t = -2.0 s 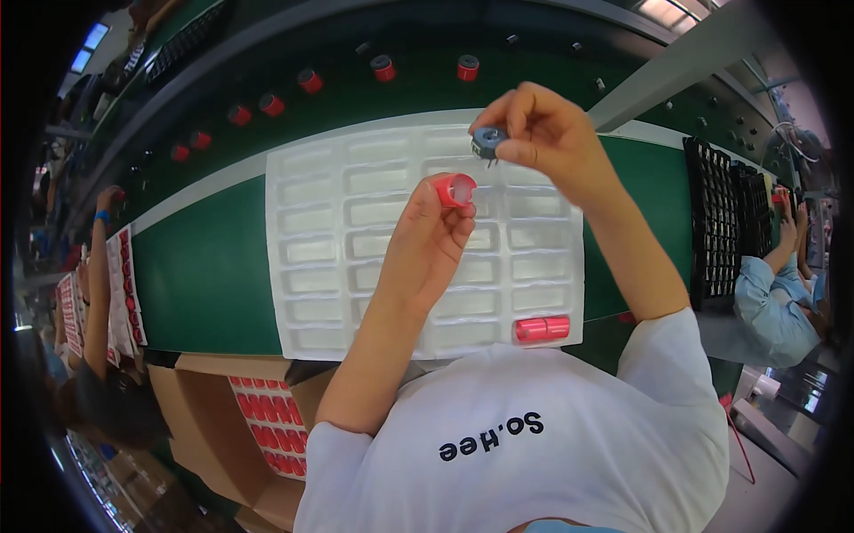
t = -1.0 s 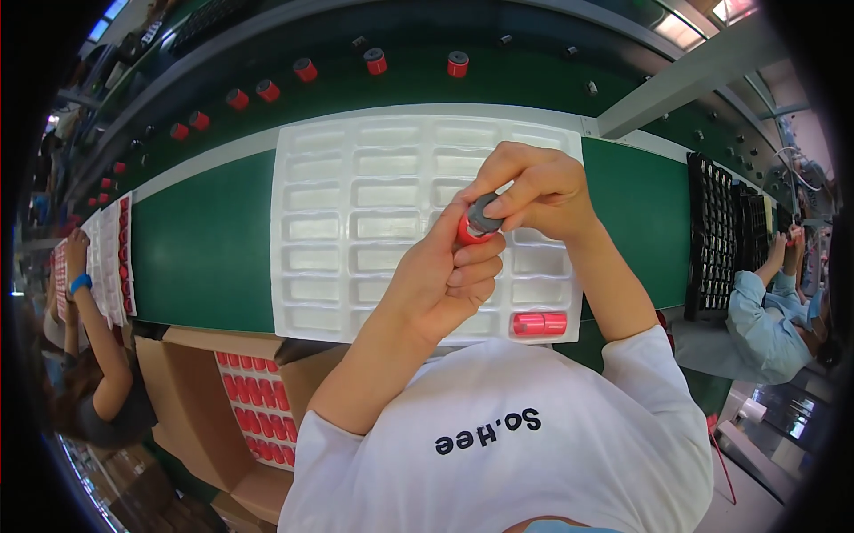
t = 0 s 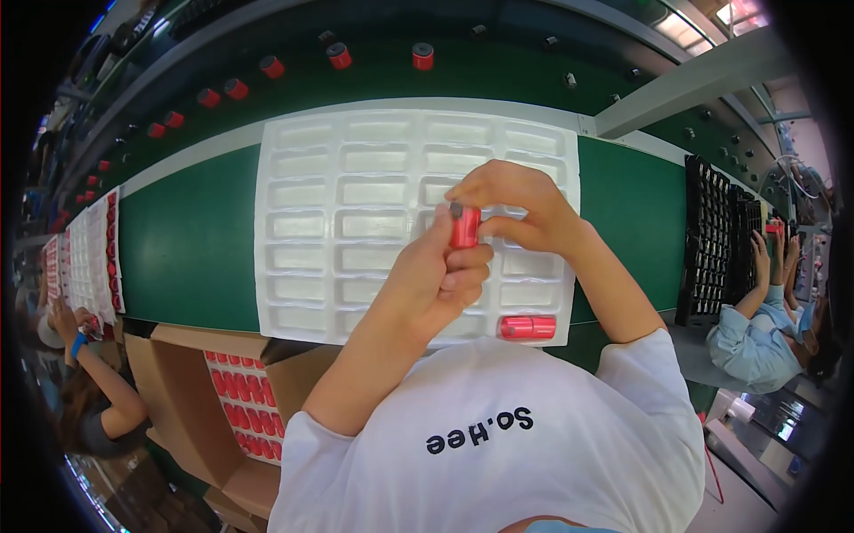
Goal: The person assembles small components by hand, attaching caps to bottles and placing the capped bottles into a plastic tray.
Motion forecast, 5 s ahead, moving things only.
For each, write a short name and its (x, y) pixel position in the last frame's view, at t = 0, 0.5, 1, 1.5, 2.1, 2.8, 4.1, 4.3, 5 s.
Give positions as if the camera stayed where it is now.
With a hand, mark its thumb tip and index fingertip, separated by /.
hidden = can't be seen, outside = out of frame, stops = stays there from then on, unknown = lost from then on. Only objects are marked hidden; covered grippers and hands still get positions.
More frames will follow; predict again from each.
red cylindrical bottle: (464, 227) (489, 199) (508, 79) (341, 58) stops
gray cap: (458, 208) (477, 179) (509, 67) (338, 48) stops
red cylindrical bottle: (544, 326) (544, 326) (544, 326) (544, 326) (555, 322) (509, 187) (464, 215) (467, 220) (517, 48)
gray cap: hidden hidden hidden hidden (562, 98) (517, 160) (473, 197) (476, 208) (524, 39)
left hand: (449, 205)/(473, 236) (479, 192)/(512, 217) (383, 238)/(362, 203) (502, 300)/(507, 272) (532, 327)/(548, 308) (464, 167)/(486, 162) (445, 205)/(438, 180) (448, 214)/(444, 191) (532, 305)/(536, 277)
right hand: (476, 218)/(466, 208) (510, 215)/(475, 177) (499, 82)/(509, 63) (518, 57)/(537, 46) (571, 103)/(571, 97) (531, 180)/(527, 149) (484, 216)/(478, 196) (488, 223)/(485, 203) (519, 52)/(525, 44)

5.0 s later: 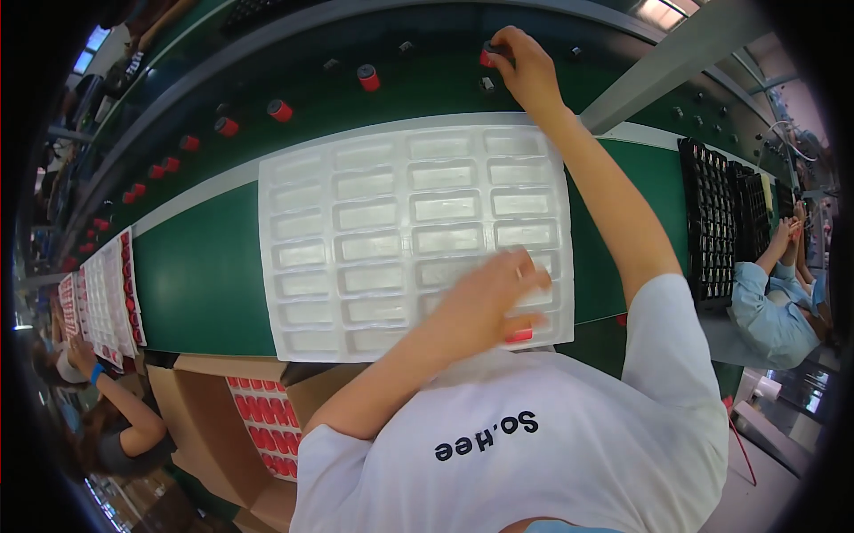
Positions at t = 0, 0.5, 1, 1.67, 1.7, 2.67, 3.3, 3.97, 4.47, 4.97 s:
red cylindrical bottle: (487, 59) (467, 56) (448, 54) stops
gray cap: (492, 48) (448, 45) stops
red cylindrical bottle: (519, 333) (501, 277) (412, 204) (413, 242) (414, 242) (510, 79) (503, 74) (512, 47) stops
gray cap: (487, 84) (458, 87) (459, 168) (425, 220) (426, 220) hidden (504, 66) (513, 40) stops
white plastic tray: (407, 237) (407, 237) (407, 237) (407, 237) (407, 237) (415, 233) (71, 323) hidden hidden hidden
left hand: (529, 311)/(529, 284) (503, 305)/(507, 272) (382, 190)/(408, 176) (381, 201)/(422, 218) (381, 201)/(423, 218) (292, 234)/(256, 221) (151, 521)/(132, 504) unknown
right hand: (490, 62)/(494, 53) (459, 92)/(456, 82) (473, 181)/(469, 162) (443, 230)/(441, 222) (443, 230)/(442, 221) (506, 77)/(513, 67) (497, 78)/(507, 74) (485, 94)/(490, 89) (496, 102)/(498, 99) (310, 314)/(304, 295)

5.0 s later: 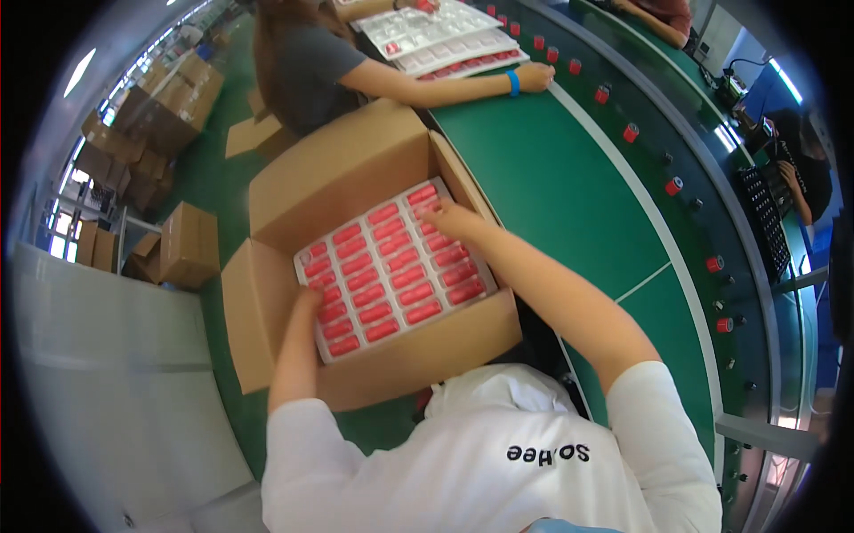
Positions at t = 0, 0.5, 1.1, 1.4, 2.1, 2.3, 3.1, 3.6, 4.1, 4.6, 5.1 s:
white plastic tray of red bottles: (388, 272) (381, 259) (392, 271) (416, 284) (482, 297) (505, 300) (518, 306) stops
red cylindrical bottle: hidden hidden hidden hidden (543, 203) (543, 203) (584, 223) (534, 242) (451, 265) (506, 303) (665, 270)
gray cap: hidden hidden hidden hidden hidden hidden (657, 236) (595, 234) (502, 266) (530, 305) (700, 250)
red cylindrical bottle: hidden hidden hidden hidden (515, 184) (515, 184) (515, 184) (515, 184) (515, 184) (515, 184) (581, 214)
left hand: (318, 282)/(312, 292) (315, 304)/(302, 302) (287, 288)/(276, 282) (255, 261)/(249, 261) (433, 148)/(429, 137) (483, 159)/(480, 150) (588, 243)/(607, 236) (561, 277)/(589, 241) (499, 300)/(525, 262) (524, 324)/(564, 280) (577, 228)/(592, 217)
right hand: (414, 215)/(431, 207) (452, 221)/(464, 216) (466, 207)/(473, 194) (502, 189)/(512, 179) (622, 404)/(635, 402) (609, 431)/(621, 433) (649, 246)/(660, 240) (593, 257)/(610, 247) (516, 288)/(525, 273) (534, 319)/(554, 314) (704, 285)/(722, 293)

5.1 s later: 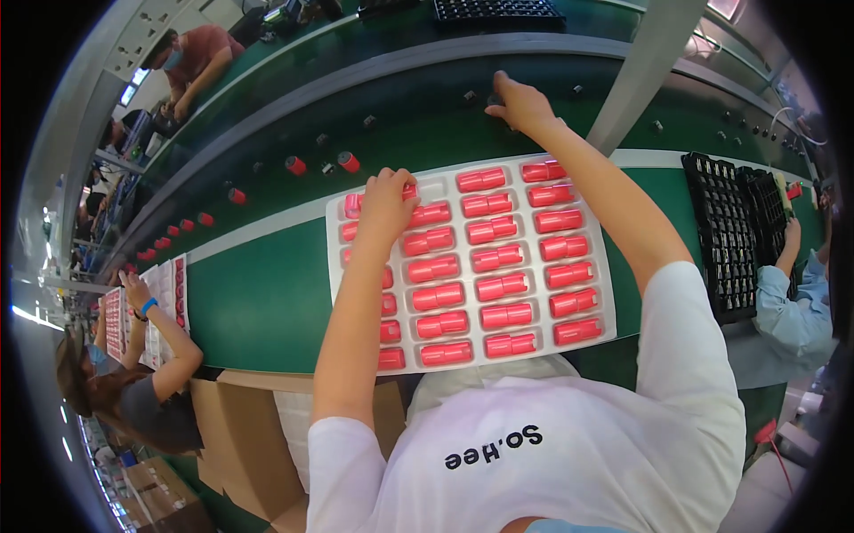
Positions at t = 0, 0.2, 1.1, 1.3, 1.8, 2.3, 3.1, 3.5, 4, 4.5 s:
red cylindrical bottle: (403, 160) (382, 127) stops
red cylindrical bottle: (407, 191) (411, 187) (411, 223) (402, 242) (425, 268) (437, 221) (427, 158) (421, 121) stops
gray cap: hidden hidden (400, 185) (396, 218) (416, 255) (415, 202) (413, 112) stops
red cylindrical bottle: (356, 212) (356, 212) (356, 212) (356, 212) (356, 212) (356, 212) (387, 182) (396, 198) (420, 207) (397, 144)
gray cap: hidden hidden hidden hidden hidden hidden (454, 134) (387, 172) (422, 192) (395, 135)
left hand: (415, 199)/(410, 183) (415, 197)/(412, 184) (390, 203)/(420, 205) (392, 213)/(417, 216) (423, 236)/(448, 243) (428, 211)/(439, 214) (402, 192)/(395, 181) (427, 187)/(419, 174) (442, 202)/(433, 191) (364, 209)/(349, 194)
right hand: (491, 104)/(502, 90) (497, 123)/(507, 109) (419, 185)/(410, 174) (422, 220)/(406, 220) (448, 259)/(438, 260) (455, 207)/(450, 195) (462, 130)/(459, 126) (424, 171)/(427, 163) (450, 198)/(443, 185) (476, 112)/(478, 102)

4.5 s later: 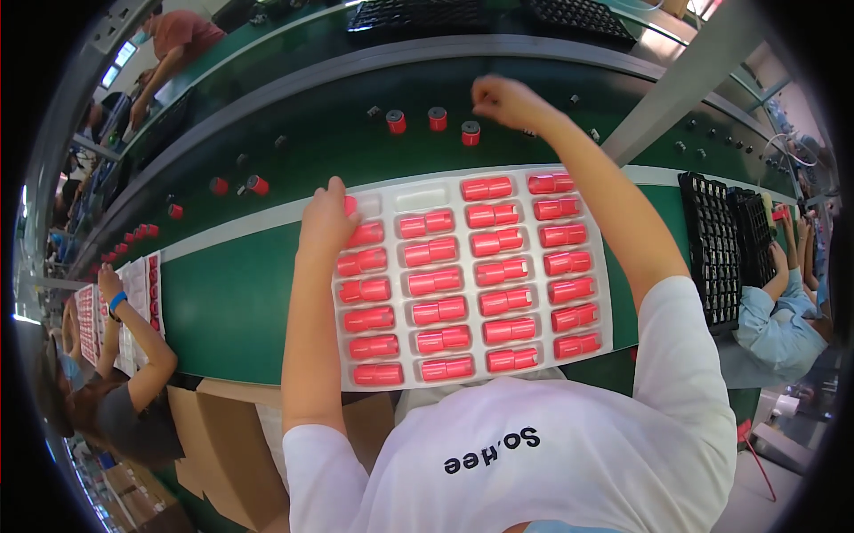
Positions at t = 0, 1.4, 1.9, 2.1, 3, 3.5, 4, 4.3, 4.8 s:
red cylindrical bottle: (348, 205) (410, 205) (411, 207) (425, 188) (414, 144) (409, 127) stops
gray cap: hidden (424, 181) (425, 191) (438, 172) (415, 134) (406, 119) stops
red cylindrical bottle: hidden hidden hidden hidden (377, 227) (411, 213) (429, 209) (425, 219) (446, 217)
gray cap: hidden hidden hidden hidden (448, 144) (406, 180) (417, 170) (423, 195) (465, 198)
left hand: (354, 210)/(338, 194) (423, 206)/(396, 194) (437, 216)/(409, 214) (443, 194)/(420, 179) (372, 236)/(368, 219) (398, 214)/(407, 185) (414, 214)/(423, 193) (416, 220)/(422, 199) (450, 224)/(435, 201)
right hand: (477, 114)/(480, 103) (445, 186)/(440, 169) (447, 200)/(447, 185) (439, 184)/(448, 164) (442, 147)/(442, 141) (410, 189)/(395, 166) (432, 182)/(433, 168) (437, 206)/(425, 193) (465, 222)/(468, 210)

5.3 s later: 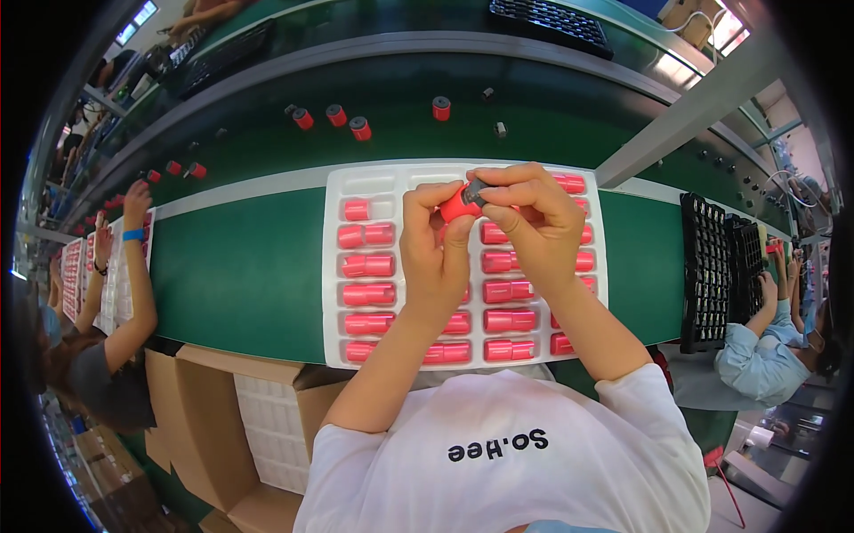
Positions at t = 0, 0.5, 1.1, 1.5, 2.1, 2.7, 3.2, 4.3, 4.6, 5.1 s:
red cylindrical bottle: (458, 205) (531, 113) (484, 114) stops
gray cap: (476, 193) (482, 138) (485, 104) stops
red cylindrical bottle: (355, 209) (355, 209) (355, 209) (355, 209) (355, 209) (358, 209) (360, 210) (434, 226) (437, 233) (452, 240)
red cylindrical bottle: (379, 235) (379, 235) (413, 236) (459, 199) (454, 195) (541, 110) (509, 115) stops
gray cap: hidden hidden hidden (471, 145) (452, 183) (483, 141) (511, 106) stops
gray cap: hidden hidden hidden hidden hidden hidden hidden (439, 199) (447, 218) (446, 219)
left hand: (472, 212)/(456, 189) (390, 208)/(381, 189) (368, 249)/(371, 231) (424, 217)/(421, 184) (453, 210)/(433, 179) (398, 198)/(377, 162) (359, 217)/(356, 198) (404, 189)/(451, 212) (410, 193)/(451, 215) (433, 209)/(459, 226)
right hand: (484, 209)/(484, 198) (526, 110)/(531, 102) (453, 138)/(451, 137) (477, 153)/(482, 145) (462, 196)/(456, 186) (518, 115)/(525, 110) (545, 128)/(547, 122) (458, 213)/(445, 202) (462, 235)/(453, 223) (461, 231)/(456, 227)

